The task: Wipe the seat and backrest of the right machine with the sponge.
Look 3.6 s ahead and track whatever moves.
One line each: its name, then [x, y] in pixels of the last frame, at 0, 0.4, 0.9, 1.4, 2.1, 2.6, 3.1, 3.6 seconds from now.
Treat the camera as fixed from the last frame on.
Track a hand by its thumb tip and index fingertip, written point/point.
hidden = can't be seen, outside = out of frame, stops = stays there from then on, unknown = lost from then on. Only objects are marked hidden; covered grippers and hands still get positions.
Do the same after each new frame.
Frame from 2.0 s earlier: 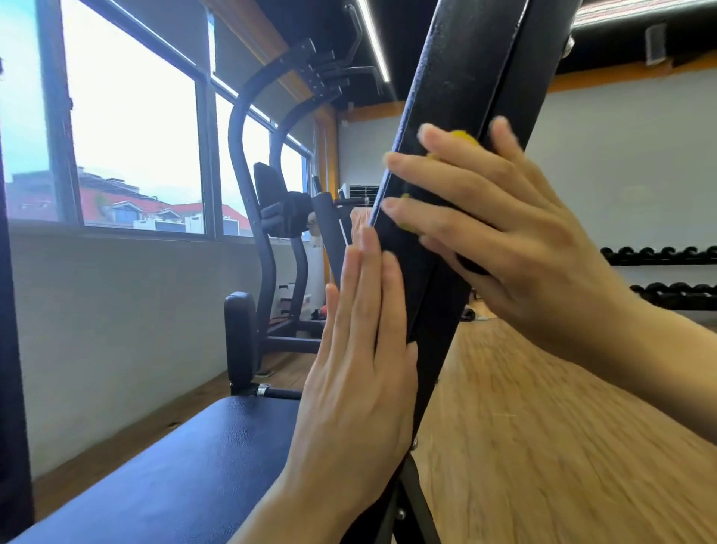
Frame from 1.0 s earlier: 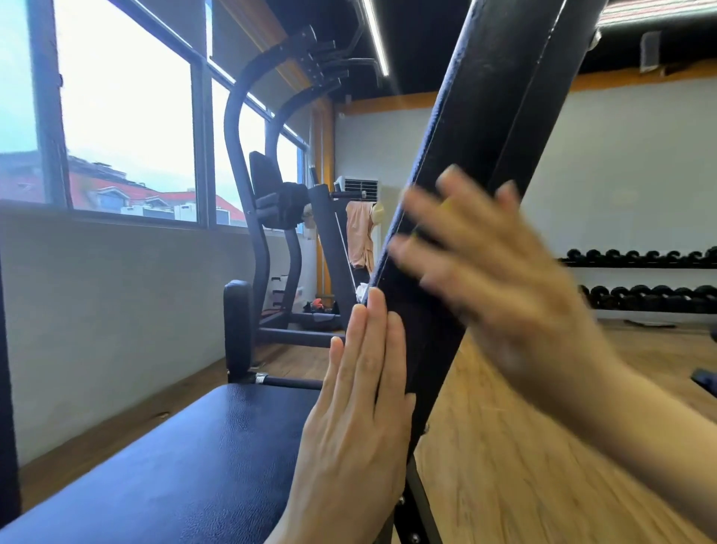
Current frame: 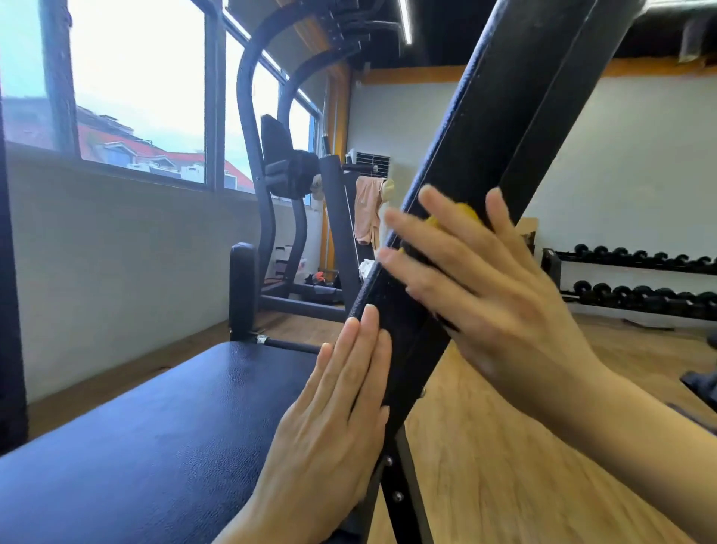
yellow and black sponge: [448, 258] [429, 286] [408, 311] [393, 315] [357, 373] [337, 398] [362, 455] [319, 489]
left hand: [377, 396]/[376, 319] [360, 420]/[351, 333] [344, 453]/[331, 355] [321, 467]/[310, 368] [305, 513]/[295, 401] [320, 537]/[301, 408] outside/[293, 404] [299, 534]/[295, 408]
right hand: [431, 277]/[398, 236] [405, 295]/[374, 253] [385, 330]/[357, 296] [360, 336]/[340, 297] [346, 393]/[317, 366] [318, 424]/[294, 392] [353, 467]/[308, 446] [312, 507]/[269, 479]

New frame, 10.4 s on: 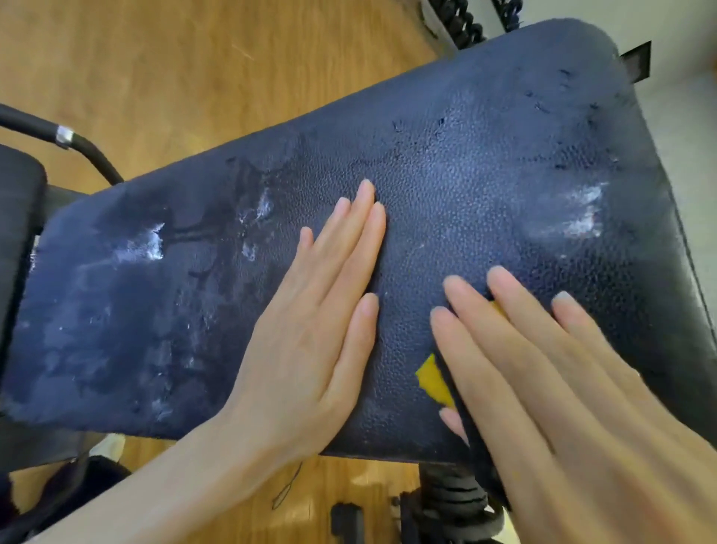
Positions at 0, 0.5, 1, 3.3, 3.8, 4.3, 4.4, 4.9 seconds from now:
yellow and black sponge: [476, 381] [525, 369] [582, 356] hidden outside [587, 224] [574, 178] [410, 62]

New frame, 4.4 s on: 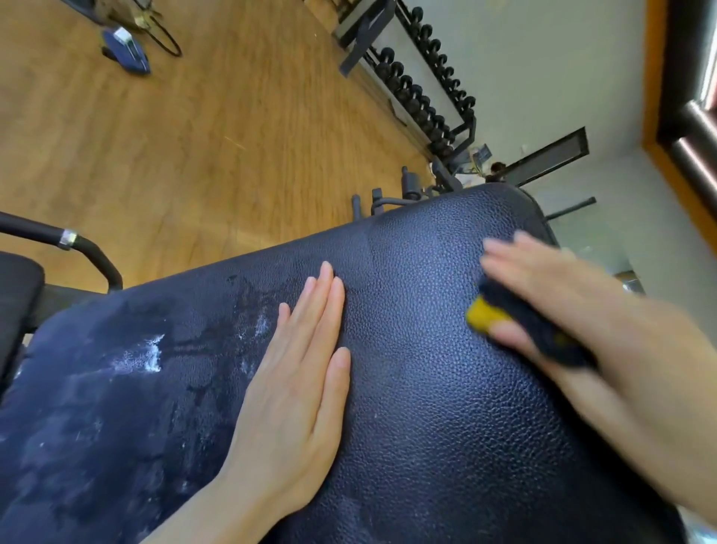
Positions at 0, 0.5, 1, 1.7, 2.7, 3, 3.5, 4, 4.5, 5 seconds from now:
yellow and black sponge: [521, 316] [384, 207] [344, 227] [314, 292] [301, 343] [339, 331] [305, 445] [370, 369] [284, 385] [410, 380]
left hand: [343, 344]/[344, 278] [298, 331]/[289, 265] [289, 331]/[283, 272] [285, 329]/[276, 269] [260, 361]/[255, 299] [258, 363]/[256, 299] [252, 362]/[249, 301] [247, 392]/[249, 326] [244, 408]/[255, 332] [237, 423]/[253, 349]
right hand: [476, 314]/[464, 242] [359, 211]/[373, 197] [318, 231]/[324, 219] [309, 302]/[318, 269] [291, 344]/[302, 311] [335, 338]/[339, 297] [299, 472]/[305, 395] [351, 396]/[351, 332] [260, 397]/[280, 351] [337, 362]/[355, 302]

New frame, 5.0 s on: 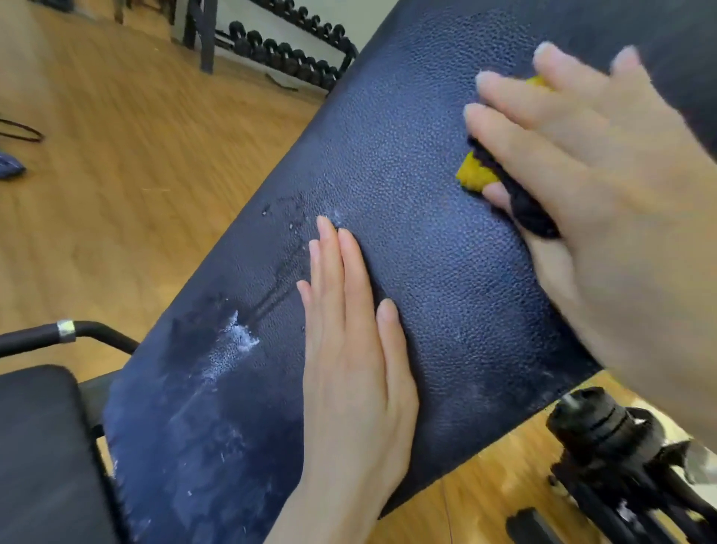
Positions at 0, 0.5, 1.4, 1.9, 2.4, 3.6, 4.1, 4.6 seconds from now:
yellow and black sponge: [515, 163] [463, 279] [454, 418] [512, 340] [450, 443] [348, 263] [350, 220] [365, 165]
left hand: [381, 302]/[345, 224] [376, 303]/[339, 232] [367, 354]/[344, 279] [339, 363]/[312, 291] [331, 370]/[300, 305] [307, 349]/[267, 288] [311, 358]/[268, 298] [310, 362]/[270, 301]
right hand: [425, 212]/[407, 134] [463, 287]/[438, 232] [428, 423]/[414, 370] [487, 335]/[479, 275] [463, 482]/[411, 430] [353, 273]/[328, 234] [370, 231]/[306, 203] [350, 177]/[328, 162]

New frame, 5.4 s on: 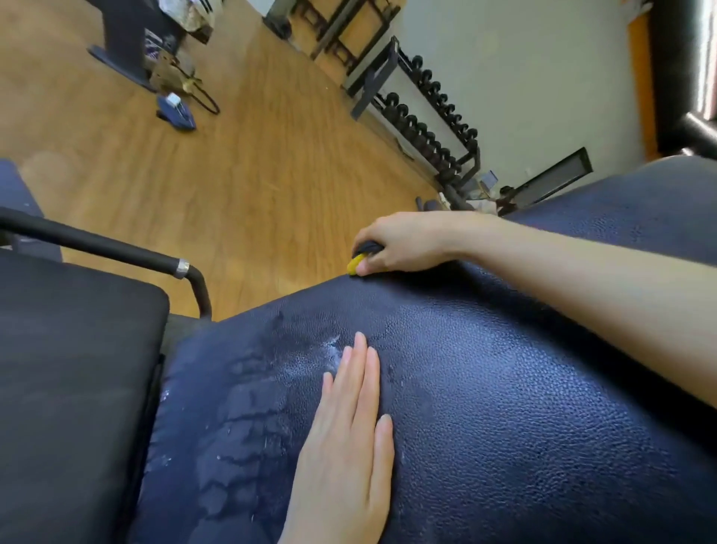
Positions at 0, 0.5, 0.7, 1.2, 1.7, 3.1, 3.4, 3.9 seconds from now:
yellow and black sponge: [364, 257] [357, 263] [359, 310] [383, 289] [365, 346] [358, 379] [348, 392] [355, 412]
left hand: [384, 406]/[378, 347] [351, 408]/[333, 345] [351, 410]/[335, 346] [345, 407]/[331, 345] [314, 424]/[302, 362] [304, 449]/[292, 384] stops
right hand: [360, 269]/[366, 260] [356, 262]/[360, 255] [359, 306]/[344, 291] [400, 282]/[363, 264] [372, 346]/[341, 330] [362, 365]/[336, 347] [357, 396]/[334, 370] [362, 419]/[338, 383]

